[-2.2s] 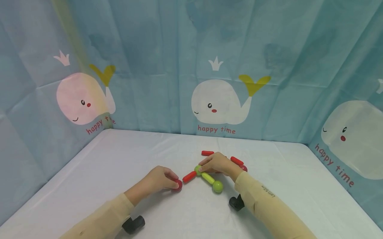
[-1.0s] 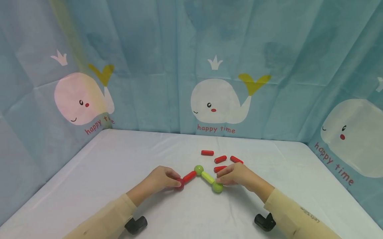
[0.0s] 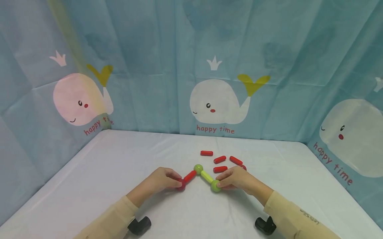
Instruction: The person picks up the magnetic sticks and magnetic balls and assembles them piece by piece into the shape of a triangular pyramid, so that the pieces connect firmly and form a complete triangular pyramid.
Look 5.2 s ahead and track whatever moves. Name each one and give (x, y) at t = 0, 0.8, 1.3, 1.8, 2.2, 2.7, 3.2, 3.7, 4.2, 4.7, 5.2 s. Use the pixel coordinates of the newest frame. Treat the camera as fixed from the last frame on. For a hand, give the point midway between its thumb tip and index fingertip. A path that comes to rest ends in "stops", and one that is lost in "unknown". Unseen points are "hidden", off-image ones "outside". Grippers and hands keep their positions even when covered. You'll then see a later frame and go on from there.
red magnetic stick: (220, 169) (220, 169) (220, 169) (220, 170) (220, 171) (220, 168) (218, 169) (212, 177) (203, 183) (197, 186) (195, 186)
right hand: (212, 184) (220, 165) (220, 166) (220, 170) (220, 172) (219, 171) (219, 172) (212, 179) (202, 184) (197, 187) (193, 188)

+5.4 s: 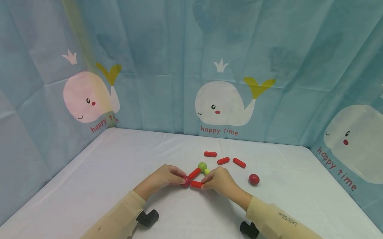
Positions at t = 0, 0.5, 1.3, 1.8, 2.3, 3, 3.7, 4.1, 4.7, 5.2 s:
right hand: (197, 188) (199, 184) (218, 172) (216, 179) (216, 182) (214, 184) (212, 185) (213, 184) (212, 178) (216, 174)

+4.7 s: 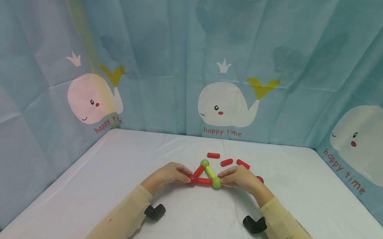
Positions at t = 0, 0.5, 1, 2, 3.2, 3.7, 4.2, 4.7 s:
red magnetic stick: (243, 164) (243, 164) (243, 164) (243, 164) (243, 165) (238, 163) (228, 164) (217, 166)
right hand: (215, 180) (219, 176) (231, 161) (242, 159) (242, 165) (236, 164) (225, 164) (214, 166)

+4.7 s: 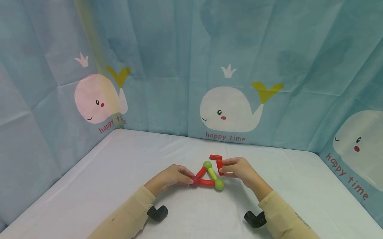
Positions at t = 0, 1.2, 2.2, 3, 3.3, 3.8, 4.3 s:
red magnetic stick: (220, 167) (201, 172) stops
right hand: (217, 168) (198, 172) (196, 173) (196, 172) (196, 171) (196, 172) (201, 168)

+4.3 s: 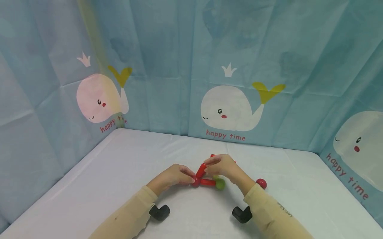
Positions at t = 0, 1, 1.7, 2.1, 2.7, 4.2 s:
red magnetic stick: (231, 164) (231, 164) (230, 164) (228, 165) (227, 166) (218, 161)
right hand: (202, 167) (224, 155) (226, 160) (227, 164) (224, 168) (213, 163)

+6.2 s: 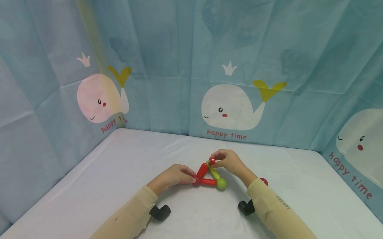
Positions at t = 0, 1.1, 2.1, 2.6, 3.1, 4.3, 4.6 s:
red magnetic stick: (217, 156) (217, 156) (217, 156) (217, 158) (219, 156) (223, 160) (224, 161)
right hand: (208, 163) (217, 154) (216, 157) (215, 159) (217, 158) (221, 162) (222, 164)

